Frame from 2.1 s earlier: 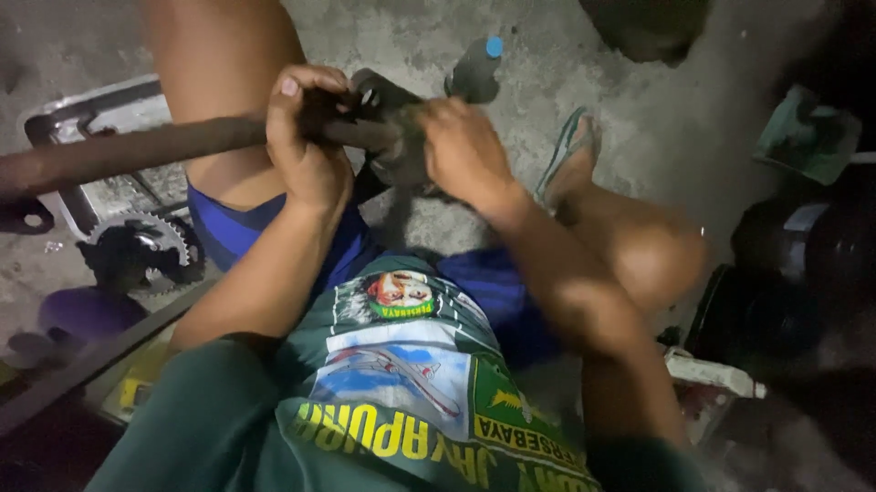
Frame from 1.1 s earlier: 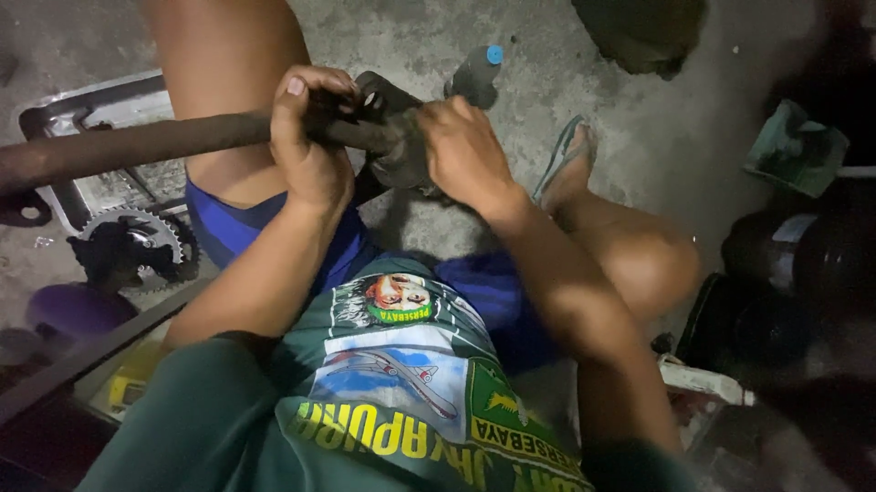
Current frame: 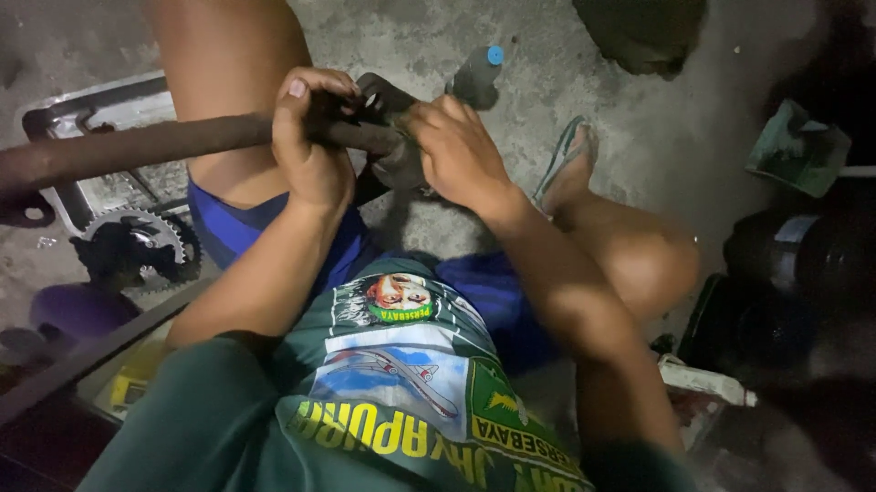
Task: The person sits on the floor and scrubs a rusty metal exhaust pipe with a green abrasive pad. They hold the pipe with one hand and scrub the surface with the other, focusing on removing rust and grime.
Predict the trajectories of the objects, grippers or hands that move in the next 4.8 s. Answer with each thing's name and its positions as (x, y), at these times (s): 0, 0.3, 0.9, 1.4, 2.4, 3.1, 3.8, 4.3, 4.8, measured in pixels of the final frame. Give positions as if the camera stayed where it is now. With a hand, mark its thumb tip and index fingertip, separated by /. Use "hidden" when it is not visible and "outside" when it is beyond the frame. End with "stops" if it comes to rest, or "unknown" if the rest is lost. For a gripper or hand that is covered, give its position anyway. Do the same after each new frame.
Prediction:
green abrasive pad: (401, 123) (425, 114) hidden hidden (423, 132) (416, 135) (420, 142) (420, 133) (413, 135)
right hand: (427, 144)/(404, 117) (438, 130)/(426, 117) (463, 151)/(461, 148) (448, 163)/(450, 149) (437, 148)/(435, 142) (421, 141)/(423, 129) (431, 151)/(435, 150) (438, 146)/(433, 134) (428, 147)/(420, 126)

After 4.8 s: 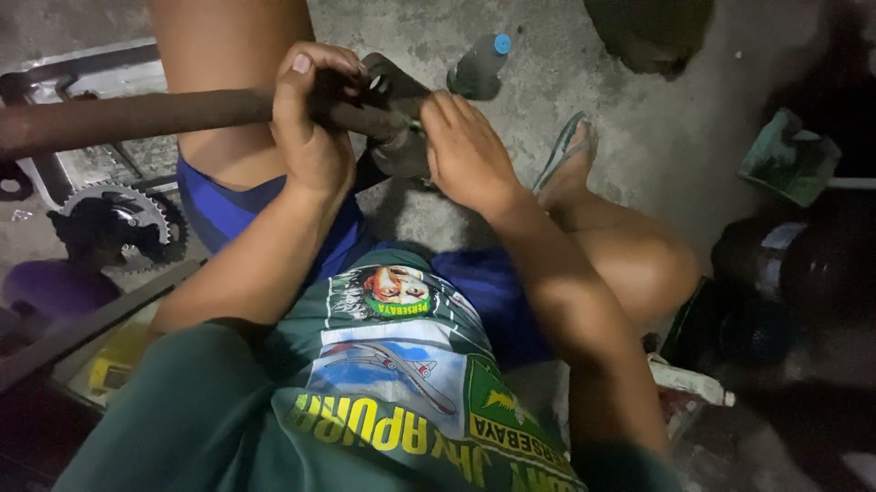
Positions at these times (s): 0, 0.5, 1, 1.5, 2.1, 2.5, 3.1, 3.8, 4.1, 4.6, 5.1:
green abrasive pad: (418, 124) (418, 136) (421, 133) (434, 106) (432, 107) (421, 109) (400, 113) (417, 109) (431, 104) (447, 124) (449, 125)
right hand: (431, 138)/(425, 115) (431, 142)/(429, 137) (435, 140)/(429, 130) (447, 129)/(437, 114) (450, 134)/(439, 114) (448, 134)/(452, 118) (414, 134)/(399, 103) (414, 151)/(419, 99) (429, 187)/(442, 97) (445, 183)/(452, 153) (461, 167)/(461, 147)

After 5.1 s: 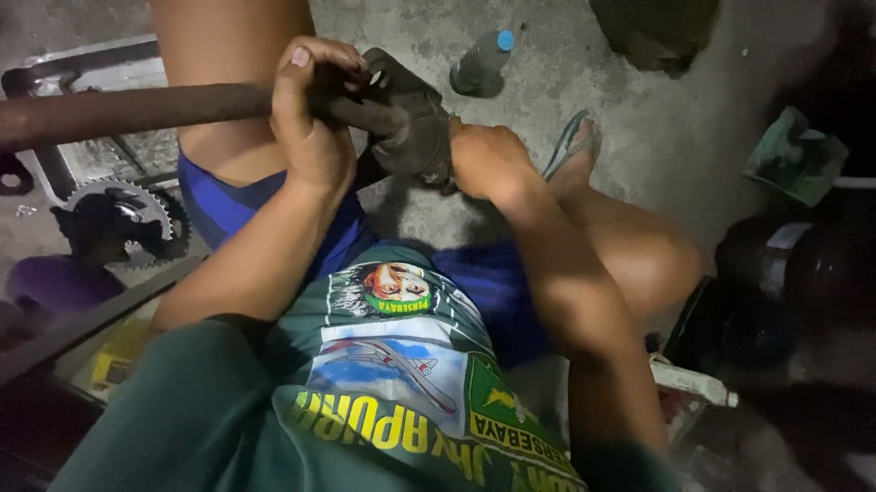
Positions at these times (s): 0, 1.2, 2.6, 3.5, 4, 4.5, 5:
rusty metal exhaust pipe: (370, 116) (368, 116) (357, 101) (361, 85) (355, 97) (345, 96) (341, 92)
green abrasive pad: (452, 120) (422, 99) hidden hidden hidden hidden hidden
left hand: (297, 60)/(342, 68) (297, 60)/(345, 67) (331, 52)/(365, 69) (356, 19)/(379, 27) (308, 19)/outside (303, 27)/outside (298, 28)/(317, 1)
right hand: (464, 163)/(464, 143) (435, 127)/(428, 112) (441, 136)/(403, 85) (447, 128)/(422, 90) (440, 135)/(417, 98) (436, 121)/(416, 91) (443, 122)/(432, 98)

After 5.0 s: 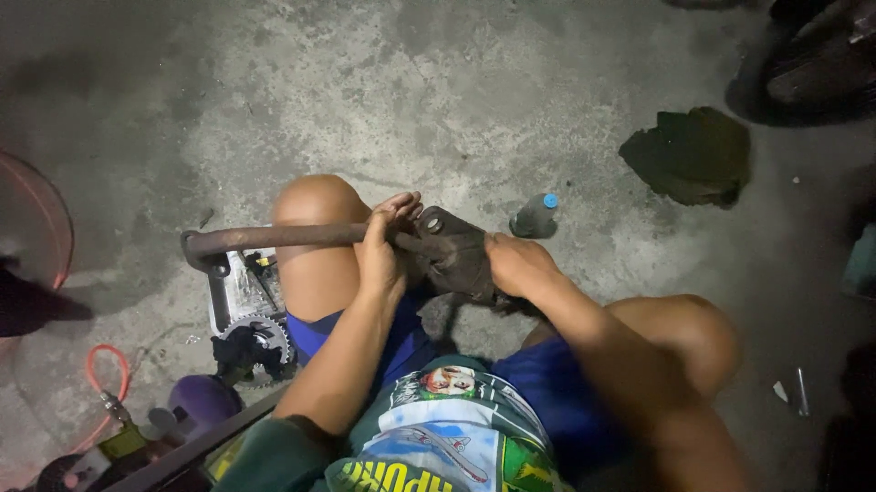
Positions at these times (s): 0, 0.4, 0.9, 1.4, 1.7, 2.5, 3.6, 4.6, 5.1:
rusty metal exhaust pipe: (416, 245) (419, 245) (425, 249) (429, 250) (428, 251) (425, 254) (434, 255) stops
left hand: (391, 212)/(403, 195) (396, 212)/(407, 194) (399, 210)/(409, 199) (398, 208)/(412, 198) (397, 213)/(414, 202) (393, 212)/(411, 205) (400, 216)/(422, 203) stops
right hand: (498, 257)/(489, 241) (491, 261)/(493, 252) (501, 255)/(501, 252) (503, 252)/(498, 245) (516, 264)/(511, 262) (522, 282)/(530, 293) (491, 291)/(478, 272) (500, 262)/(495, 256) (503, 260)/(504, 257)

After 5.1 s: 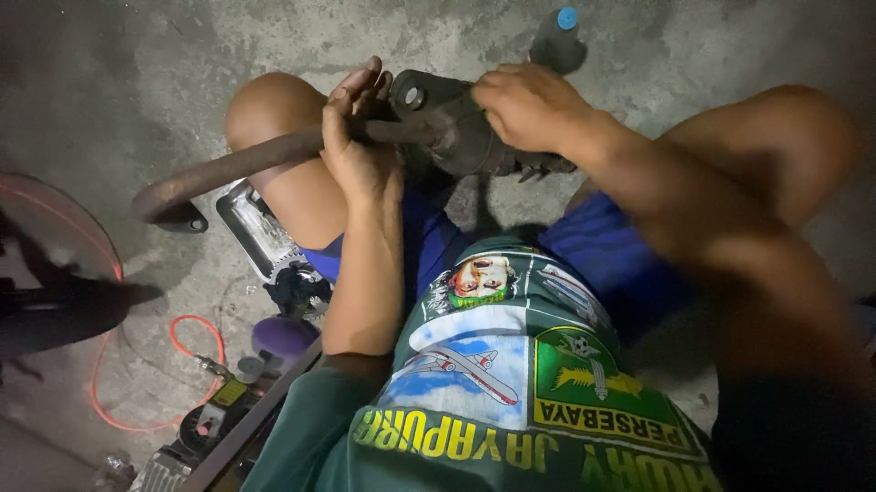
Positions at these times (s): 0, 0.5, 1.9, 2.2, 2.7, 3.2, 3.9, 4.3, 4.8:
green abrasive pad: (474, 98) (454, 108) (454, 110) (459, 113) (453, 107) (451, 104) (461, 128) stops
right hand: (494, 109)/(494, 105) (483, 129)/(449, 117) (475, 129)/(446, 110) (480, 132)/(471, 125) (484, 129)/(447, 106) (480, 130)/(441, 103) (483, 132)/(450, 117) (481, 131)/(456, 115) (478, 126)/(454, 120)

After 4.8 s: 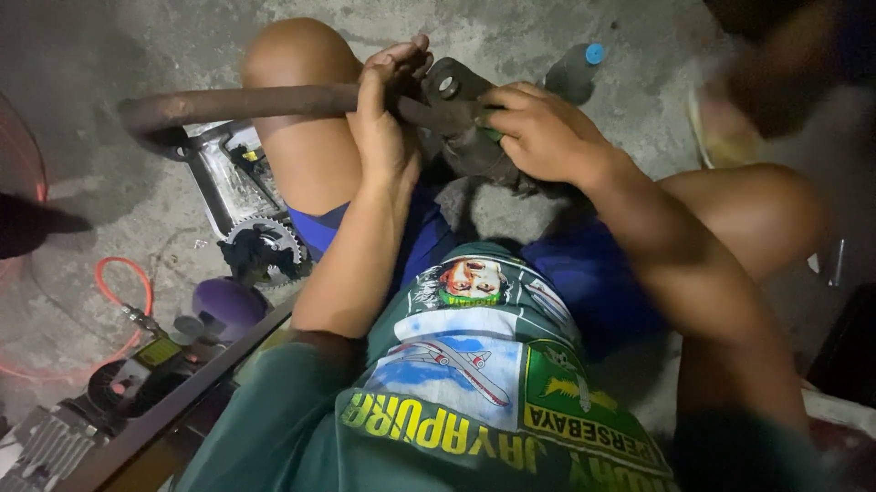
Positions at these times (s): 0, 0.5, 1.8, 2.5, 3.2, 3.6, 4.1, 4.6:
green abrasive pad: (490, 127) (492, 128) (527, 107) (504, 125) (504, 127) (512, 122) stops
right hand: (510, 134)/(487, 123) (507, 139)/(496, 128) (543, 130)/(530, 115) (525, 130)/(515, 123) (523, 132)/(522, 126) (532, 125)/(529, 120) (533, 124)/(529, 119) (529, 129)/(521, 117)

